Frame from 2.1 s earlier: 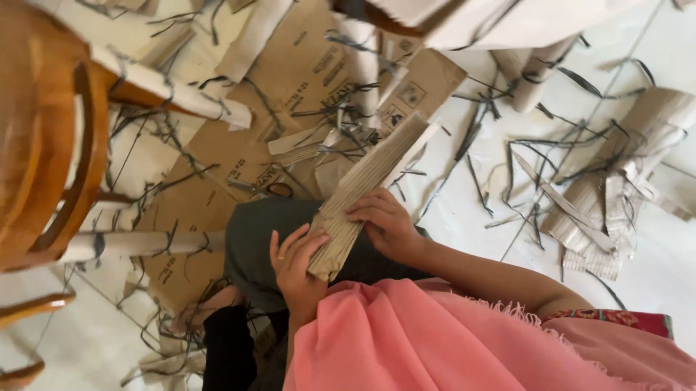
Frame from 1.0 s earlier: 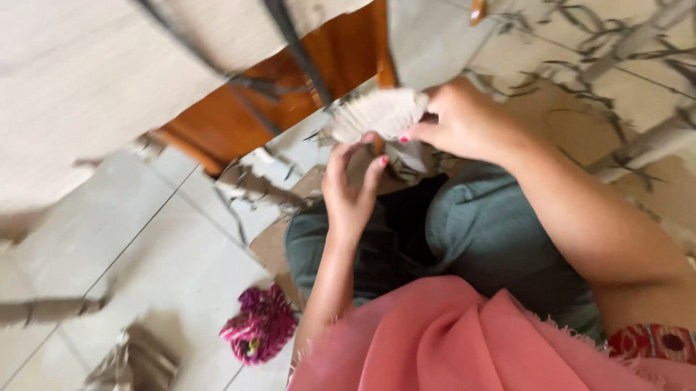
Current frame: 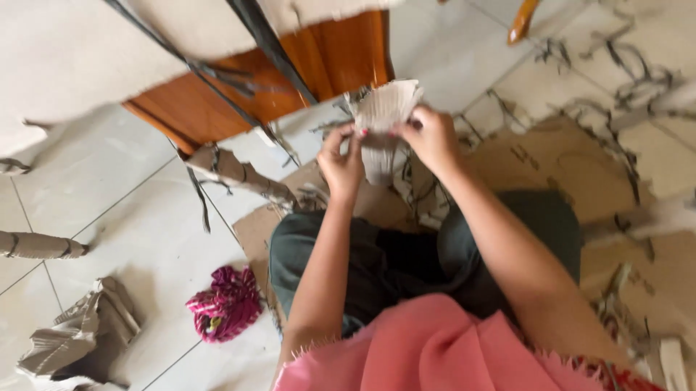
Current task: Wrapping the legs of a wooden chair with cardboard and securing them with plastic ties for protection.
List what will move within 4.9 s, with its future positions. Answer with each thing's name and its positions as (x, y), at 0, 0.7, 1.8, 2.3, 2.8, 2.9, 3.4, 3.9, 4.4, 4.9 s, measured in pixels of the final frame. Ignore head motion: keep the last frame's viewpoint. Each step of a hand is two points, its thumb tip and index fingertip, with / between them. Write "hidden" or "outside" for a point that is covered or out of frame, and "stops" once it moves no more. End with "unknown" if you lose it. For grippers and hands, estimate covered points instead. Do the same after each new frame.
corrugated cardboard strip: (383, 125) (395, 118) (393, 114) (394, 117) (399, 125) (400, 123) (394, 119) (394, 128) (393, 134) (394, 124)
left hand: (361, 130)/(356, 128) (377, 115)/(353, 116) (386, 91)/(377, 85) (384, 92)/(384, 83) (382, 110)/(390, 110) (382, 110)/(389, 111) (380, 104)/(386, 120) (375, 115)/(381, 121) (379, 119)/(383, 118) (385, 106)/(388, 91)
right hand: (384, 129)/(406, 127) (408, 120)/(434, 101) (405, 83)/(392, 66) (402, 91)/(387, 99) (399, 123)/(407, 111) (401, 123)/(412, 108) (405, 118)/(423, 96) (438, 177)/(434, 166) (424, 151)/(422, 155) (405, 78)/(397, 77)

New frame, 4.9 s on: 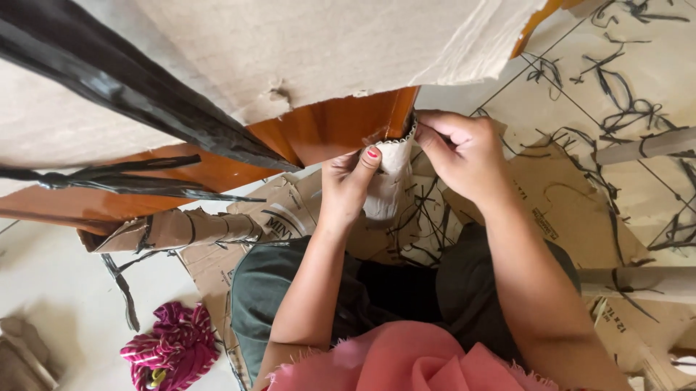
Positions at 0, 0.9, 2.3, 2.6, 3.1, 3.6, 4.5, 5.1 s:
corrugated cardboard strip: (389, 169) (386, 162) (405, 180) (401, 180) (407, 185) (408, 175) (412, 180) (412, 188)
long black plastic tie: hidden hidden (430, 173) (460, 153) (469, 163) (455, 160) (427, 163) (419, 172)
left hand: (380, 147)/(383, 127) (372, 144)/(348, 164) (399, 162)/(405, 147) (395, 154)/(405, 149) (414, 156)/(423, 153) (419, 158)/(432, 148) (422, 154)/(428, 151) (420, 153)/(427, 151)
right hand: (410, 121)/(399, 119) (394, 150)/(404, 134) (397, 125)/(401, 142) (403, 139)/(409, 154) (432, 161)/(437, 174) (413, 183)/(412, 187) (430, 151)/(433, 147) (427, 179)/(423, 179)

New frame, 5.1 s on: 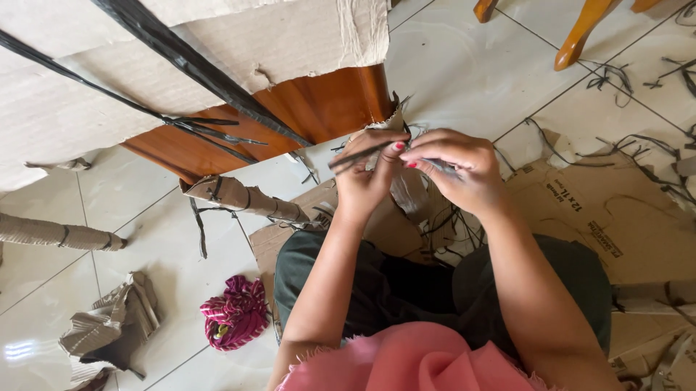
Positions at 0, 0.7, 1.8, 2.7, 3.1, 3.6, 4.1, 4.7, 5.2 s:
long black plastic tie: (402, 152) (404, 169) (398, 144) (390, 140) (406, 138) (386, 136) (394, 130) (385, 136) (388, 146)
left hand: (404, 138)/(410, 136) (412, 161)/(410, 160) (381, 150)/(380, 156) (377, 147)/(365, 143) (394, 145)/(381, 143) (389, 146)/(387, 151) (392, 157)/(370, 137) (390, 157)/(371, 162) (387, 153)/(380, 147)
right hand: (409, 157)/(402, 156) (411, 130)/(401, 125) (438, 129)/(429, 137) (409, 125)/(406, 138) (434, 137)/(430, 152) (396, 144)/(394, 126) (396, 136)/(400, 135) (403, 138)/(394, 144) (391, 153)/(388, 150)

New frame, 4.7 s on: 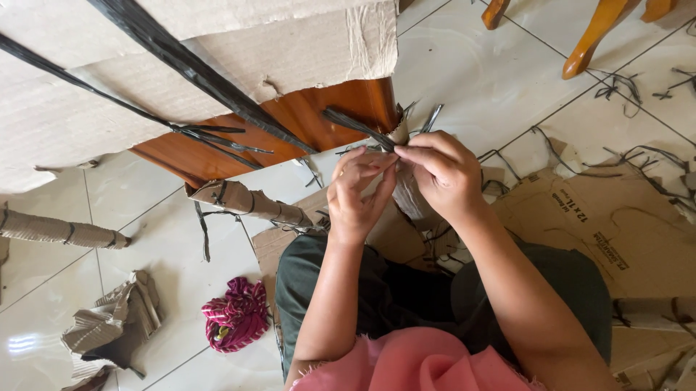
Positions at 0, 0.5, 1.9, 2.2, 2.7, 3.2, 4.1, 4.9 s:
corrugated cardboard strip: (405, 176) (405, 176) (405, 176) (398, 162) (396, 163) (396, 164) (397, 170) (401, 169)
long black plastic tie: (391, 143) (394, 152) (405, 147) stops
left hand: (396, 164)/(377, 169) (393, 160)/(386, 154) (405, 199)/(387, 185) (389, 187)/(384, 187) (387, 172)/(386, 174) (389, 169)/(389, 158) (394, 173)/(404, 173) (392, 173)/(403, 177)
right hand: (410, 146)/(400, 151) (397, 159)/(395, 156) (439, 202)/(444, 171) (405, 191)/(402, 177) (405, 178)/(414, 180) (413, 186)/(412, 175) (448, 192)/(448, 189) (458, 199)/(459, 198)

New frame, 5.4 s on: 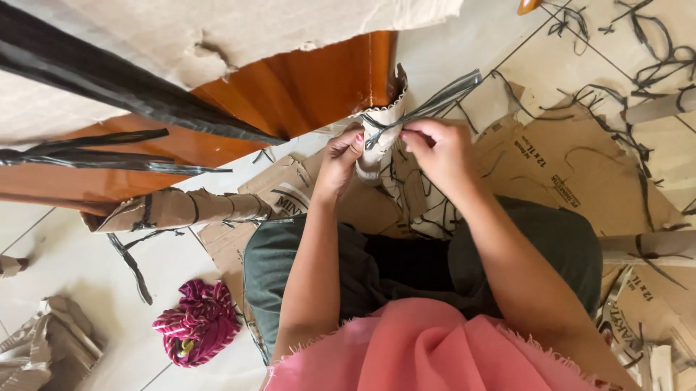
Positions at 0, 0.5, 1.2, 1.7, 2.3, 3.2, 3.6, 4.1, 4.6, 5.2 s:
short black plastic tie: (398, 150) (395, 149) (360, 152) (386, 161) (365, 189) (366, 162) (368, 157) (356, 166) (365, 148) (381, 150)
left hand: (362, 135)/(375, 138) (361, 132)/(359, 117) (358, 162)/(357, 164) (387, 165)/(386, 164) (380, 167)/(384, 164) (369, 169)/(350, 140) (371, 158)/(379, 163) (340, 168)/(346, 169) (327, 144)/(333, 141) (383, 156)/(372, 148)
right hand: (402, 131)/(399, 130) (365, 159)/(381, 155) (362, 139)/(375, 132) (398, 154)/(392, 158) (386, 172)/(376, 169) (385, 161)/(375, 164) (379, 160)/(375, 163) (372, 162)/(370, 163) (393, 141)/(399, 145) (391, 158)/(394, 162)

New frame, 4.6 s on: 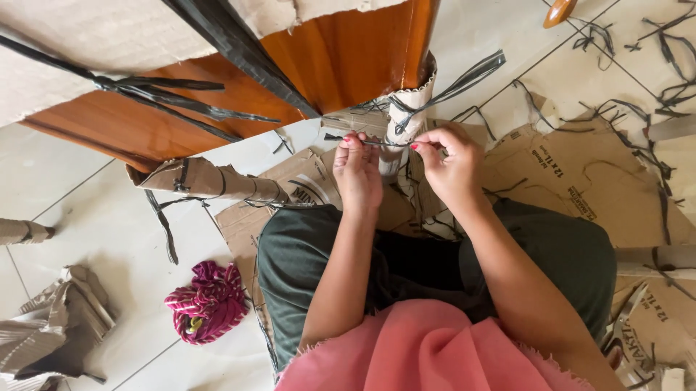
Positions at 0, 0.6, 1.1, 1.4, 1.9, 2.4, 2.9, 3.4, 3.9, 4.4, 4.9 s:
short black plastic tie: (385, 144) (401, 147) (385, 155) (395, 151) (400, 147) (396, 149) (396, 153) (394, 153) (394, 152) (407, 143) (407, 143)
left hand: (348, 139)/(354, 136) (402, 151)/(393, 143) (394, 155)/(397, 157) (389, 153)/(392, 152) (397, 181)/(386, 140) (392, 158)/(354, 129) (391, 160)/(372, 146) (390, 157)/(374, 150) (374, 150)/(373, 170) (368, 179)/(369, 176) (418, 249)/(423, 237)
right hand: (413, 138)/(419, 142) (410, 154)/(413, 158) (401, 156)/(395, 154) (407, 147)/(403, 152) (402, 153)/(400, 148) (397, 153)/(396, 152) (402, 160)/(399, 154) (403, 162)/(398, 152) (412, 150)/(406, 153) (447, 155)/(444, 138) (492, 171)/(487, 172)

